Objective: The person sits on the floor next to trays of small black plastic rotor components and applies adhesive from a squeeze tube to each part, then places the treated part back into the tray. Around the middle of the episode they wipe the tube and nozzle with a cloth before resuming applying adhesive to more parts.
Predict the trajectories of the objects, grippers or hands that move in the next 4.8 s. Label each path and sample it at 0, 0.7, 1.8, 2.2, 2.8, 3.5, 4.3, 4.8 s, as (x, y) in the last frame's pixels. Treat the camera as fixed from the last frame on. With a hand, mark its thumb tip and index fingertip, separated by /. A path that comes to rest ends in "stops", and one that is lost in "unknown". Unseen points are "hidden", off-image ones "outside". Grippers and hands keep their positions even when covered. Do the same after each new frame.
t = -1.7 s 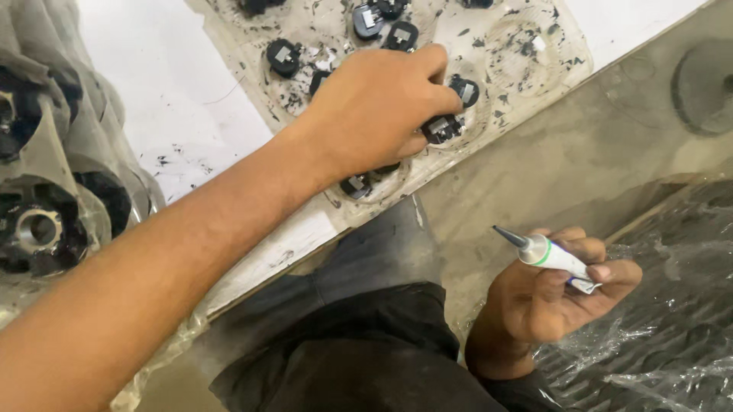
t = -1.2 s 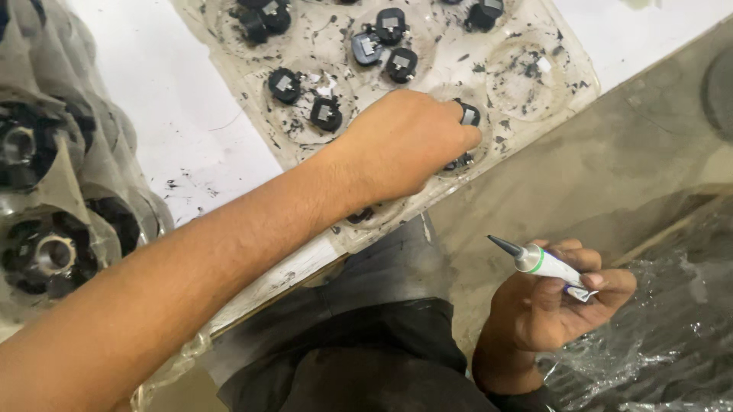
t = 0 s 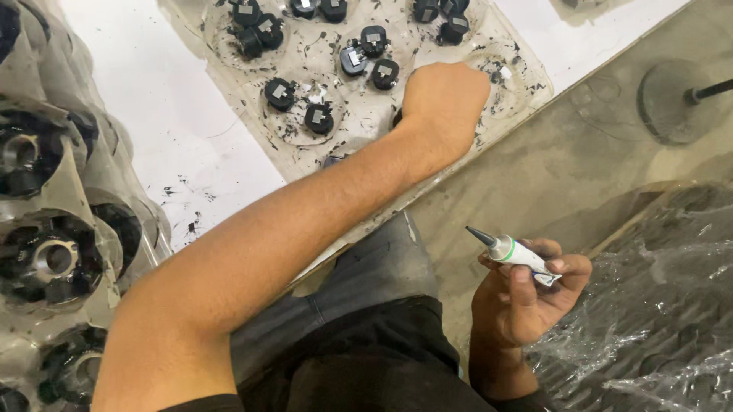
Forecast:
white and blue adhesive tube: (520, 255) (487, 245) (390, 312) (381, 311) (373, 309) (372, 309) (375, 297) (372, 297)
small black coil part: hidden (366, 279) (255, 313) (255, 313) (271, 302) (276, 295) (301, 300) (294, 305)
left hand: (456, 108)/(462, 109) (368, 307)/(343, 287) (279, 317)/(242, 289) (279, 320)/(245, 285) (295, 317)/(264, 277) (302, 311)/(271, 267) (301, 323)/(307, 277) (289, 327)/(304, 280)
right hand: (524, 267)/(552, 264) (490, 254)/(513, 243) (391, 320)/(433, 308) (378, 303)/(418, 312) (379, 305)/(393, 316) (379, 305)/(393, 311) (375, 290)/(410, 299) (380, 299)/(412, 302)

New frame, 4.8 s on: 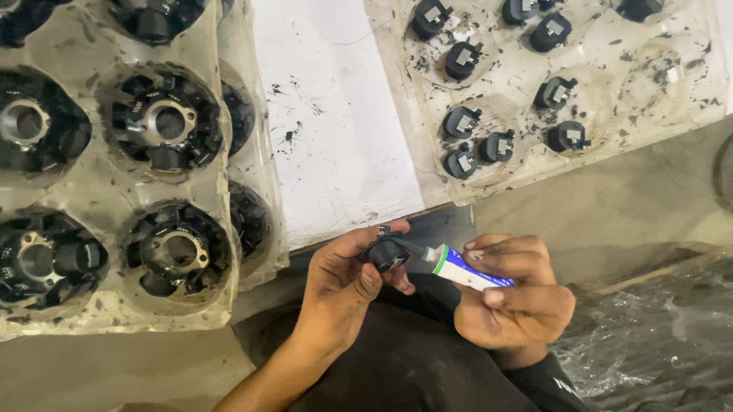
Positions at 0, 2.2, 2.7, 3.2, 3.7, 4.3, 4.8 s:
white and blue adhesive tube: (464, 269) (638, 259) (521, 246) (469, 285) (468, 295) (472, 292) (486, 285)
small black coil part: (387, 252) (591, 114) stops
small black coil part: (639, 7) hidden (332, 274) (374, 240) (366, 254) (372, 248) (382, 252)
right hand: (468, 273)/(516, 288) (646, 272)/(663, 276) (521, 262)/(568, 255) (469, 293)/(517, 293) (479, 299)/(513, 309) (484, 293)/(515, 307) (486, 279)/(529, 302)

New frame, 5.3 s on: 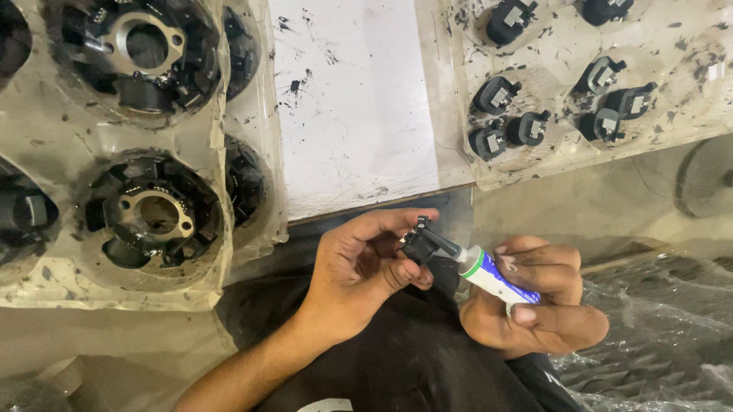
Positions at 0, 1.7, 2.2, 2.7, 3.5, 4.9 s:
white and blue adhesive tube: (490, 276) (604, 270) (603, 251) (594, 261) (482, 269) (491, 268)
small black coil part: (419, 243) outside outside stops
small black coil part: hidden hidden hidden hidden (367, 227) (411, 221)
left hand: (415, 265)/(423, 219) outside unknown
right hand: (489, 275)/(540, 299) (606, 277)/(630, 294) (605, 260)/(626, 278) (593, 270)/(618, 278) (481, 274)/(524, 277) (481, 270)/(536, 287)

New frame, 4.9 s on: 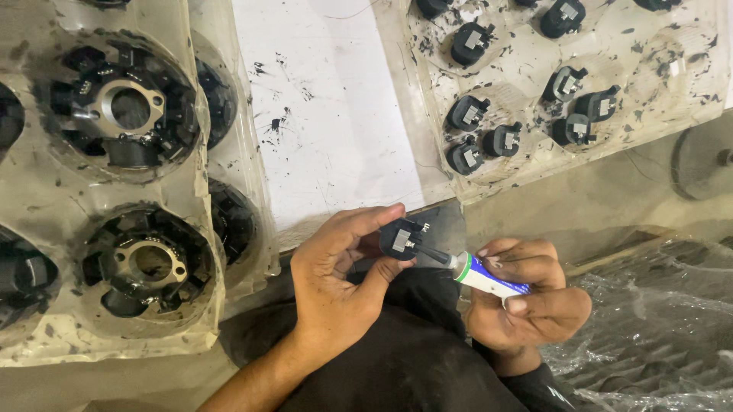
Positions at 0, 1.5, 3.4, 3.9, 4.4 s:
white and blue adhesive tube: (483, 277) (495, 277) (567, 249) (558, 240) (548, 249)
small black coil part: (401, 239) (418, 251) hidden hidden hidden
left hand: (400, 255)/(399, 210) (412, 275)/(417, 229) unknown
right hand: (474, 279)/(528, 291) (487, 286)/(540, 294) (565, 251)/(599, 268) (561, 247)/(587, 256) (551, 255)/(577, 263)

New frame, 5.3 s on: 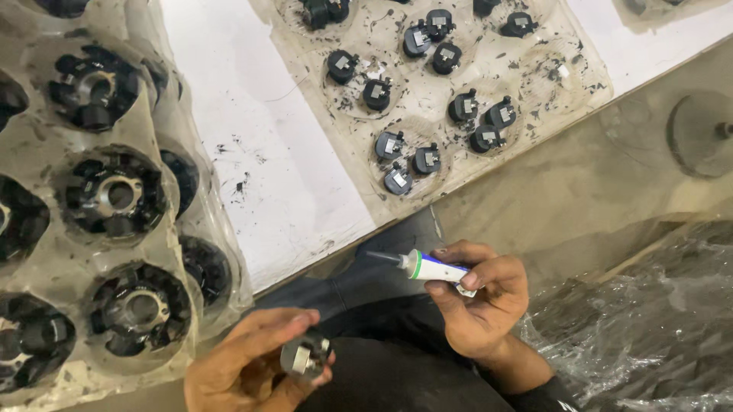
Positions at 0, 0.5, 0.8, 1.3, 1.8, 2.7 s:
white and blue adhesive tube: (435, 269) (413, 323) (414, 332) (419, 343) stops
small black coil part: (305, 355) (333, 303) (325, 311) (335, 328) (333, 325) (358, 333)
left hand: (308, 376)/(295, 330) (343, 321)/(326, 278) (338, 325)/(313, 286) (348, 345)/(325, 303) (348, 343)/(323, 300) (358, 358)/(352, 312)
right hand: (435, 283)/(473, 276) (407, 326)/(453, 333) (405, 327)/(452, 338) (420, 337)/(446, 355) (417, 335)/(449, 355) (424, 334)/(463, 354)

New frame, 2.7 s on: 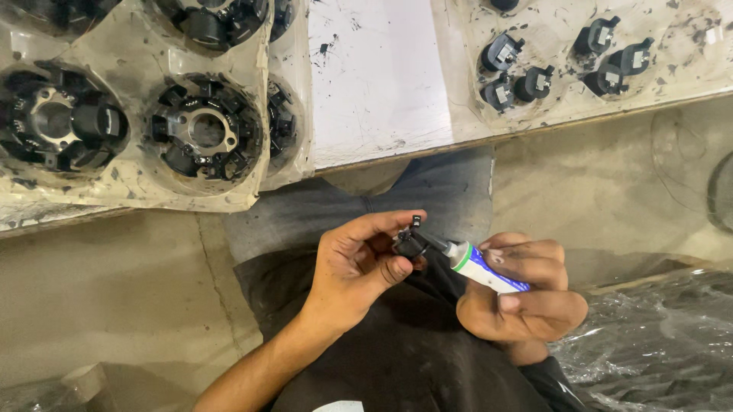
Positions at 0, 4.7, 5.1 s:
white and blue adhesive tube: (481, 269) (388, 226) (386, 223)
left hand: (406, 263)/(409, 220) outside outside
right hand: (481, 261)/(523, 286) (388, 231)/(423, 221) (387, 226)/(422, 215)

